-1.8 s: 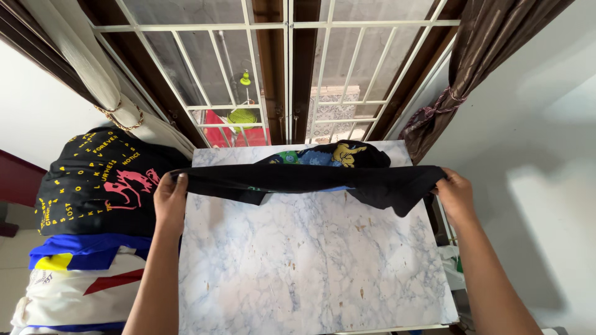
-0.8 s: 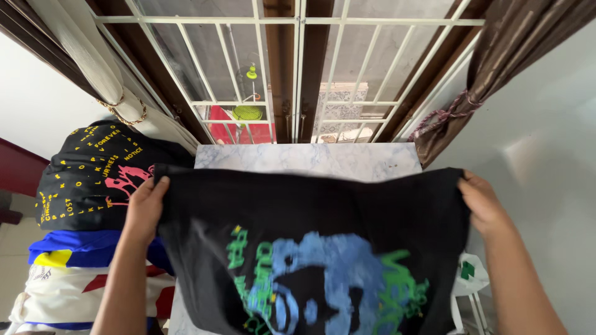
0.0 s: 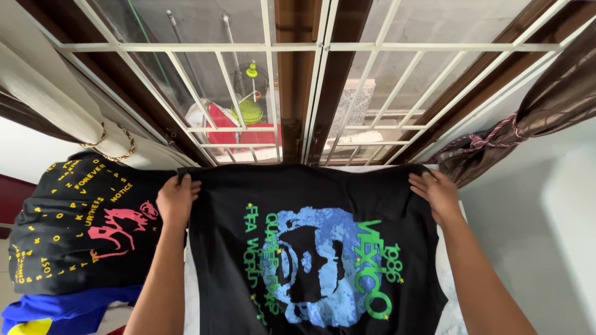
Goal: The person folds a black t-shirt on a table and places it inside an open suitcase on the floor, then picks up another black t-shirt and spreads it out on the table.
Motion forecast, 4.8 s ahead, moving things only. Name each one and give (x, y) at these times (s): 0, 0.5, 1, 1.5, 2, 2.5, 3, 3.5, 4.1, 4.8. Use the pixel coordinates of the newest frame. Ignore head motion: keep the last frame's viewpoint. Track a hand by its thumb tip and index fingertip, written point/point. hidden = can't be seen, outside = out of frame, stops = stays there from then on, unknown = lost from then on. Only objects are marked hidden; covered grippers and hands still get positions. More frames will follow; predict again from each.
black t-shirt with blue face and green Mexico 1986 print: (315, 264) (315, 266) (317, 264) (317, 265) (314, 275) (310, 281) (310, 272) (308, 261) (318, 277) (310, 268)
left hand: (190, 176)/(188, 175) (219, 298)/(219, 286) outside/(201, 325) outside outside outside outside outside outside outside
right hand: (424, 175)/(423, 170) (372, 278)/(367, 274) outside outside outside outside outside outside outside outside

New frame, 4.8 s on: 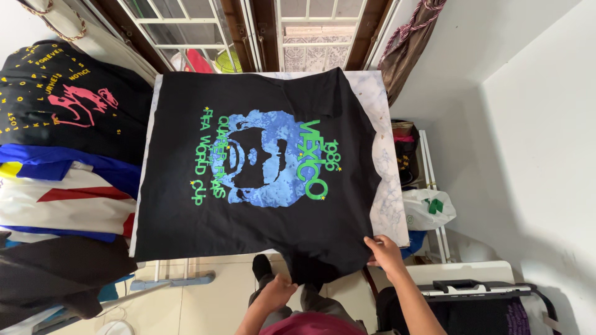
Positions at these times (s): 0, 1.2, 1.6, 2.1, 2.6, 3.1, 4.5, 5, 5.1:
black t-shirt with blue face and green Mexico 1986 print: (257, 163) (250, 157) (252, 157) (248, 158) (256, 159) (264, 159) (266, 154) (265, 151) (263, 148)
left hand: (294, 285)/(287, 282) (200, 252)/(199, 249) (188, 242)/(162, 216) (243, 236)/(230, 206) (317, 239)/(317, 205) (318, 242)/(318, 205) (323, 210)/(318, 173) (324, 202)/(317, 172) (322, 187)/(316, 165)
right hand: (366, 237)/(369, 240) (272, 257)/(271, 254) (295, 239)/(311, 210) (323, 224)/(330, 216) (379, 199)/(383, 200) (380, 177)/(386, 180) (369, 177)/(379, 160) (360, 150)/(366, 142) (355, 142)/(363, 130)

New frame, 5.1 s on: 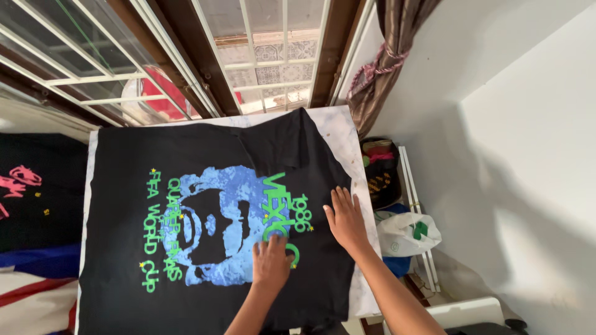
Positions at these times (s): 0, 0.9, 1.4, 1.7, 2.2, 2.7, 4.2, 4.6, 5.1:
black t-shirt with blue face and green Mexico 1986 print: (220, 226) (216, 217) (213, 218) (213, 213) (210, 207) (211, 206) (221, 192) (222, 191) (222, 180)
left hand: (292, 262)/(284, 236) (267, 220)/(248, 174) (259, 162)/(251, 166) (259, 133)/(254, 138) (233, 91)/(238, 95) (251, 130)/(253, 121) (279, 107)/(276, 101) (267, 107)/(261, 114) (298, 108)/(296, 96)
right hand: (325, 208)/(334, 191) (302, 152)/(311, 147) (289, 148)/(297, 147) (279, 145)/(293, 148) (312, 97)/(310, 98) (297, 133)/(301, 125) unknown

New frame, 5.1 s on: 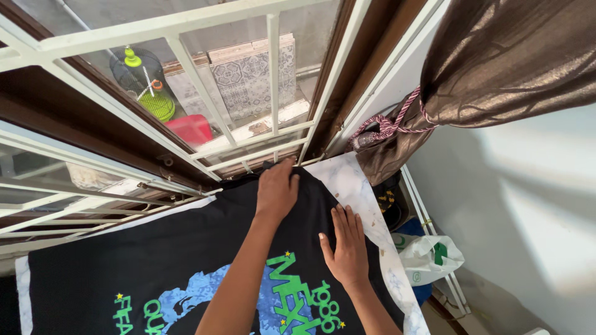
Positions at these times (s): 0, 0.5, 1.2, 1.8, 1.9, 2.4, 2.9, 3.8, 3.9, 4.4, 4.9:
black t-shirt with blue face and green Mexico 1986 print: (222, 305) (221, 306) (222, 299) (219, 301) (221, 301) (219, 303) (223, 313) outside stops
left hand: (297, 175)/(291, 159) (277, 197)/(268, 175) (271, 195)/(259, 175) (272, 196)/(264, 172) (274, 196)/(266, 172) (276, 195)/(267, 172) (277, 196)/(269, 172) (313, 321)/(296, 296) outside/(270, 332) outside outside
right hand: (322, 232)/(335, 209) (307, 205)/(315, 187) (263, 184)/(268, 170) (294, 184)/(294, 166) (298, 196)/(296, 171) (329, 206)/(330, 177) (351, 257)/(356, 224) (392, 323)/(407, 292) outside/(402, 307) outside outside

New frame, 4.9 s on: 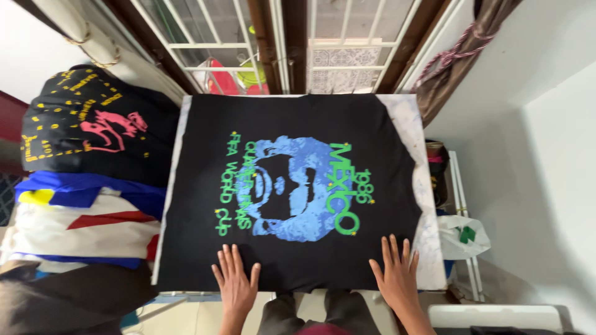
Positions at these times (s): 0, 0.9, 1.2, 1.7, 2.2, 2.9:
left hand: (258, 265)/(232, 246) (241, 269)/(215, 245) (282, 239)/(275, 215) (175, 235)/(153, 223) (192, 266)/(173, 247) (293, 274)/(278, 242)
right hand: (370, 262)/(383, 238) (318, 270)/(341, 243) (285, 266)/(298, 232) (284, 269)/(298, 234) (283, 269)/(297, 234) (342, 264)/(348, 240)

